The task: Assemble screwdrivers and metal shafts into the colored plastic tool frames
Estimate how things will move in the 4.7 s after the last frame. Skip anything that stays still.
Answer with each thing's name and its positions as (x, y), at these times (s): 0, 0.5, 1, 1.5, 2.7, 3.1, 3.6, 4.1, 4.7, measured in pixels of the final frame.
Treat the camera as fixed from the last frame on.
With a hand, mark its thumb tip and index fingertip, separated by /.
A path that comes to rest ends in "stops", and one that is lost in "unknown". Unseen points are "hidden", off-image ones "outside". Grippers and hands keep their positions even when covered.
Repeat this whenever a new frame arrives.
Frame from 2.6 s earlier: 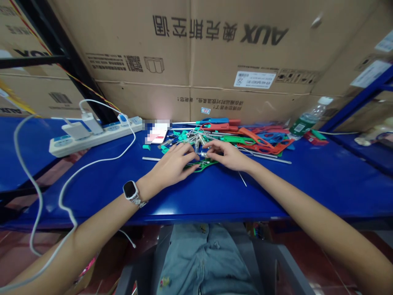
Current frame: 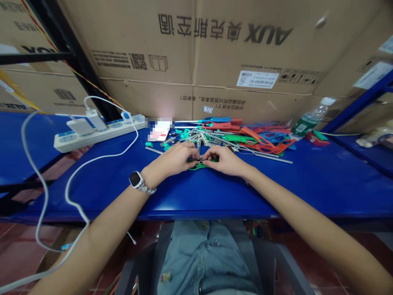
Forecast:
long metal shaft: (173, 156) (173, 156) (172, 159) (172, 159) (169, 167) (168, 167) (160, 170) (162, 167) (164, 164)
left hand: (196, 162)/(197, 161) (194, 156)/(195, 156) (170, 160)/(175, 160) (175, 159)/(178, 159) (176, 168)/(178, 166) (176, 168)/(179, 166) (194, 175)/(194, 167) (198, 173)/(197, 169) (199, 169)/(197, 170)
right hand: (203, 162)/(203, 162) (201, 159)/(203, 161) (202, 161)/(205, 159) (208, 161)/(205, 159) (204, 165)/(202, 165) (203, 165)/(200, 167) (204, 167)/(201, 168) (205, 170)/(198, 170) (209, 159)/(201, 155)

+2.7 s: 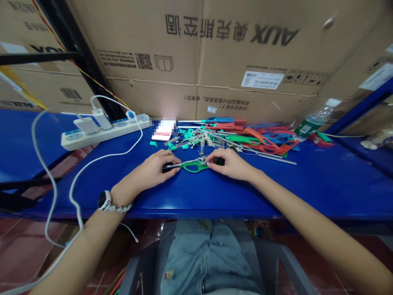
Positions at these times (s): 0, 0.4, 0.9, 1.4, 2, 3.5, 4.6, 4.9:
green plastic tool frame: (198, 166) (199, 166) (200, 168) (203, 168) (210, 164) (209, 165) (203, 165) (203, 164)
long metal shaft: (173, 166) (173, 167) (164, 169) (166, 166) (168, 163) (172, 161) (174, 160) hidden
left hand: (180, 167)/(182, 165) (180, 167)/(182, 166) (198, 174)/(197, 166) (202, 172)/(201, 169) (203, 168)/(201, 170) (202, 168)/(205, 167) (196, 159)/(196, 163) (196, 157)/(198, 162)
right hand: (208, 165)/(205, 165) (207, 165)/(204, 167) (207, 167)/(205, 168) (209, 170)/(202, 169) (212, 159)/(205, 155) (214, 165)/(206, 158) stops

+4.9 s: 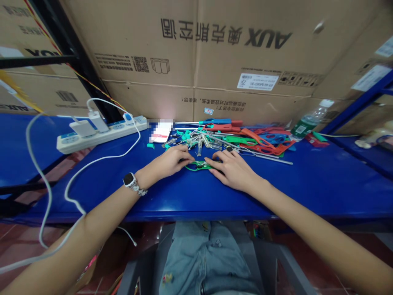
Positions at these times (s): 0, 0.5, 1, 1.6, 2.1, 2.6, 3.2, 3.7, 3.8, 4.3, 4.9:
left hand: (193, 159)/(195, 163) (192, 161)/(194, 164) (191, 163)/(195, 165) (188, 161)/(189, 165) (189, 164)/(187, 169) (188, 163)/(188, 166) (188, 163)/(189, 166) (189, 163)/(189, 165) (189, 163)/(188, 165) (188, 163)/(189, 162) (187, 169)/(192, 167)
right hand: (210, 169)/(204, 160) (196, 162)/(195, 162) (200, 161)/(200, 166) (201, 163)/(201, 167) (203, 166)/(201, 169) (200, 165)/(200, 165) (202, 165)/(201, 167) (202, 164)/(201, 167) (202, 164)/(201, 167) (203, 164)/(201, 166) (202, 168)/(198, 166)

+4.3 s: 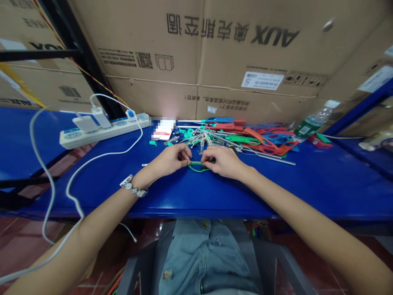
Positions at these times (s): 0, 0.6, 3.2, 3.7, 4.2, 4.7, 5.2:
green plastic tool frame: (199, 166) (199, 165) (207, 164) (207, 165) (202, 164) (207, 164) (206, 164)
left hand: (190, 161)/(191, 161) (189, 168)/(193, 165) (194, 168)/(194, 165) stops

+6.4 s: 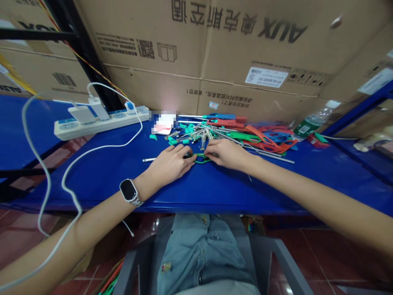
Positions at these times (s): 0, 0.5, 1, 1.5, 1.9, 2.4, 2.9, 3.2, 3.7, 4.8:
green plastic tool frame: (203, 158) (202, 158) (202, 158) (203, 159) (203, 157) (203, 157) (206, 159) (212, 156) stops
long metal shaft: (169, 158) (169, 158) (168, 158) (168, 158) (168, 158) (168, 158) (169, 155) (174, 149) stops
left hand: (194, 162)/(196, 159) (193, 162)/(196, 159) (193, 163)/(195, 158) (194, 163)/(195, 158) (193, 162)/(196, 157) (193, 162)/(195, 158) (203, 162)/(201, 157) (203, 159)/(203, 154) (204, 162)/(203, 153) (205, 162)/(205, 156)
right hand: (208, 155)/(205, 159) (208, 165)/(200, 158) (207, 164)/(201, 157) (207, 163)/(201, 157) (208, 165)/(201, 157) (208, 165)/(200, 157) (208, 166)/(199, 155) (218, 160)/(210, 143) (219, 160)/(212, 152) (218, 162)/(212, 152)

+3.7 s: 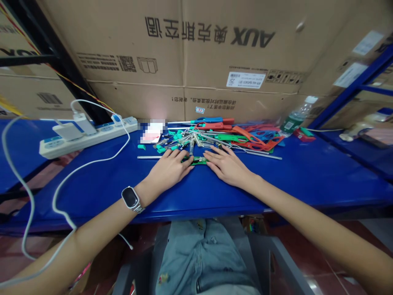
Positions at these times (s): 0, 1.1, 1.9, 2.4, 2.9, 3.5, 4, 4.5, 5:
small teal plastic trigger: hidden hidden hidden hidden hidden (169, 125) (194, 150) (194, 143) (193, 143)
left hand: (193, 166)/(193, 158) (194, 167)/(194, 161) (188, 159)/(184, 158) (170, 130)/(170, 135) (163, 137)/(161, 143) (165, 136)/(162, 143) (189, 147)/(190, 147) (190, 142)/(188, 144) (187, 142)/(188, 141)
right hand: (208, 163)/(201, 156) (207, 166)/(201, 156) (207, 165)/(200, 152) (196, 141)/(193, 142) (172, 135)/(171, 137) (170, 130)/(171, 130) (191, 151)/(191, 149) (189, 147)/(192, 143) (188, 151)/(189, 141)

